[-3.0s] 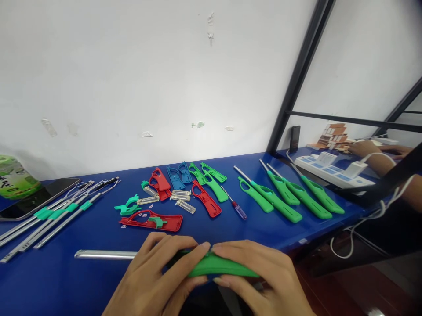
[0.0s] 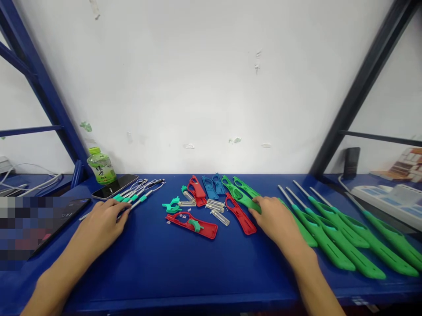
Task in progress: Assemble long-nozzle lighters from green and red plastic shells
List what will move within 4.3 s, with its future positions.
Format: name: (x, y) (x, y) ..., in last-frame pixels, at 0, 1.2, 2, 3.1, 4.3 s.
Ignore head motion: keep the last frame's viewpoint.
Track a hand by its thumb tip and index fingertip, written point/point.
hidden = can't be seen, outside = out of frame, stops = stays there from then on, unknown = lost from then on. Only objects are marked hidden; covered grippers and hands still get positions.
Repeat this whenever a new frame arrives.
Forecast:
open green shell half: (246, 188) (247, 183) (219, 262) (216, 270) (217, 269)
metal nozzle tube with teal collar and wires: (134, 205) hidden (156, 222) (159, 258) (164, 259)
right hand: (250, 210)/(253, 202) (250, 191)/(252, 182) (244, 277)/(238, 279) (233, 278)/(238, 285) (233, 277)/(238, 283)

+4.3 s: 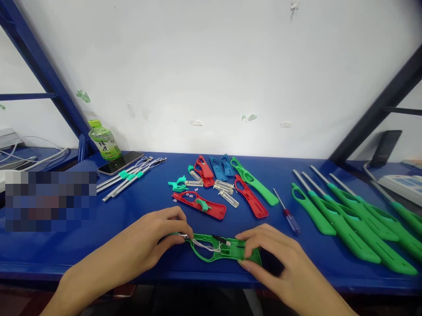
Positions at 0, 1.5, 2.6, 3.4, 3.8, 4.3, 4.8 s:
left hand: (184, 233)/(194, 243) (186, 237)/(197, 235) (184, 234)/(196, 241) (183, 234)/(195, 242) (183, 231)/(191, 237) (183, 231)/(198, 240) (188, 234)/(194, 238)
right hand: (241, 257)/(246, 263) (225, 242)/(223, 243) (233, 250)/(220, 251) (232, 251)/(218, 251) (232, 249)/(218, 250) (233, 247)/(219, 248) (236, 249)/(222, 249)

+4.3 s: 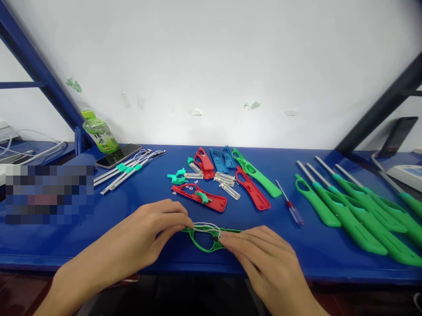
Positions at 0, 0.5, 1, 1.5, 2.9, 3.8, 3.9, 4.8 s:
teal plastic trigger: (174, 177) (174, 177) (174, 177) (174, 177) (174, 177) (174, 177) (174, 177) (195, 230)
left hand: (182, 223)/(197, 232) (187, 227)/(193, 231) (185, 226)/(190, 237) (185, 227)/(194, 237) (204, 226)/(203, 234) (173, 184)/(175, 181) (167, 178)/(171, 174) (185, 222)/(186, 230)

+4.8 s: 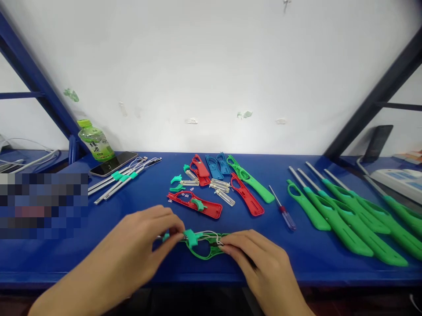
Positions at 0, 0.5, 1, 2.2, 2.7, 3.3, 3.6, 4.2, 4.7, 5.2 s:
metal nozzle tube with teal collar and wires: (162, 237) (163, 235) (165, 232) (164, 234) (165, 234) (167, 233) (167, 232) (168, 231) stops
teal plastic trigger: (191, 238) (205, 267) (207, 255) (208, 243) (209, 244) (210, 245) (212, 245) (212, 242) stops
left hand: (181, 230)/(182, 239) (193, 251)/(200, 269) (193, 248)/(199, 257) (186, 236)/(196, 246) (189, 237)/(196, 247) (194, 235)/(197, 246) (194, 236)/(200, 246) (195, 232)/(202, 240) (187, 229)/(209, 232) (191, 232)/(209, 235)

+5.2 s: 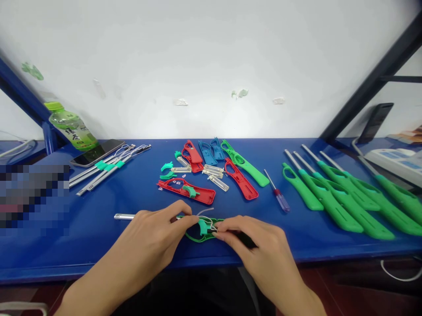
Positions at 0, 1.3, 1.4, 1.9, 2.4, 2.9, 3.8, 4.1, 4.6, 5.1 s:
metal nozzle tube with teal collar and wires: (158, 219) (155, 220) (155, 221) (157, 221) (150, 218) (147, 219) (152, 216) (150, 217) (149, 218) (147, 220)
left hand: (181, 220)/(201, 222) (179, 226)/(203, 228) (179, 226)/(201, 228) (195, 224)/(200, 228) (177, 215)/(196, 218) (177, 218)/(186, 223) (188, 216)/(192, 224) (188, 215)/(189, 224) (193, 214)/(198, 216) (201, 213)/(204, 220)
right hand: (218, 229)/(217, 235) (218, 235)/(216, 236) (217, 233)/(216, 235) (215, 232)/(217, 240) (215, 233)/(217, 236) (221, 220)/(215, 214) (209, 212)/(207, 217) (210, 216)/(208, 221) (211, 214)/(208, 218) (216, 182)/(218, 184)

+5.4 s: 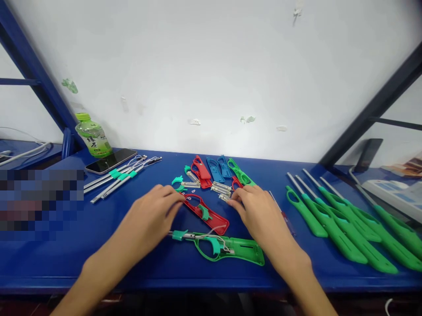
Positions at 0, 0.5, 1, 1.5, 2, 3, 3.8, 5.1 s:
clear plastic fuel tank: (228, 199) (233, 199) (237, 195) (227, 202) (222, 202) (220, 201) (202, 207) (251, 225)
tiny white plastic clip: (172, 201) (173, 198) (174, 195) (199, 193) (204, 198) (201, 198) (187, 198) (234, 218)
left hand: (182, 202)/(187, 204) (169, 200)/(169, 207) (172, 199)/(171, 205) (195, 194)/(201, 195) (195, 196)/(205, 200) (193, 196)/(196, 199) (175, 198)/(156, 230) (213, 224)/(215, 235)
right hand: (230, 199)/(233, 205) (233, 198)/(232, 204) (236, 195)/(233, 198) (219, 203)/(218, 202) (218, 202)/(213, 206) (214, 207)/(207, 203) (203, 218)/(193, 221) (248, 229)/(236, 218)

